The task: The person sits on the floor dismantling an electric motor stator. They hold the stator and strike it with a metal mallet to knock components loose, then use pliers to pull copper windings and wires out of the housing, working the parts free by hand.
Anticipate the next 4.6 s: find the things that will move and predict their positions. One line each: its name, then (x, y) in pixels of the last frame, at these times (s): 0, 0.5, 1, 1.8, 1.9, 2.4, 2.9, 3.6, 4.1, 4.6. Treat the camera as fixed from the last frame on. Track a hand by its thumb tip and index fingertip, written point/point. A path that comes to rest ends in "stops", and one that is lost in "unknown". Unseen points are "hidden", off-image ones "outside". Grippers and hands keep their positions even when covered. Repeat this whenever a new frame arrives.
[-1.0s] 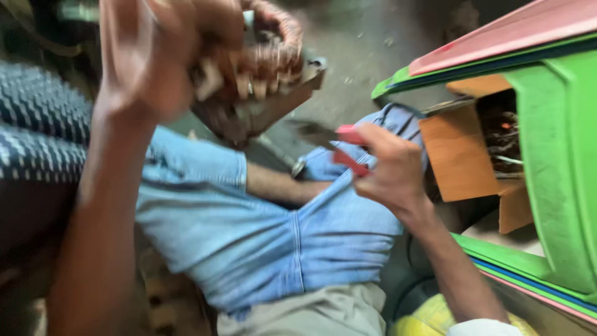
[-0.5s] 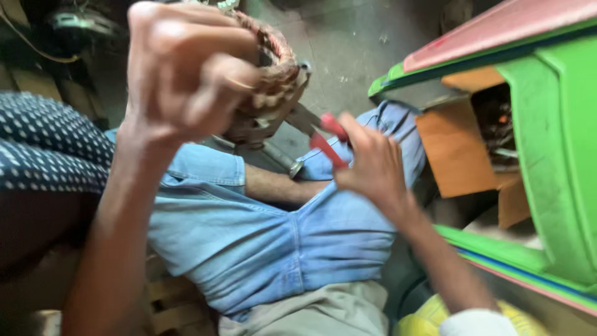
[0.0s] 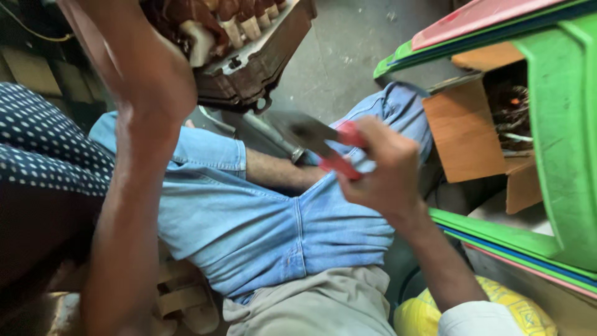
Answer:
motor stator with copper windings: (234, 52) (204, 46) (202, 106) (224, 124) (223, 125) (234, 131) (207, 120) (194, 137) (218, 131) (221, 138)
red-handled pliers: (326, 145) (344, 158) (333, 176) (369, 195) (343, 232) (385, 170) (362, 214) (383, 179) (295, 247) (320, 213)
right hand: (341, 157)/(352, 139) (331, 215)/(308, 169) (337, 234)/(316, 173) (335, 253)/(331, 211) (315, 275)/(311, 235) (358, 218)/(359, 182) (344, 258)/(343, 220) (352, 229)/(353, 194) (298, 269)/(293, 218) (308, 242)/(307, 199)

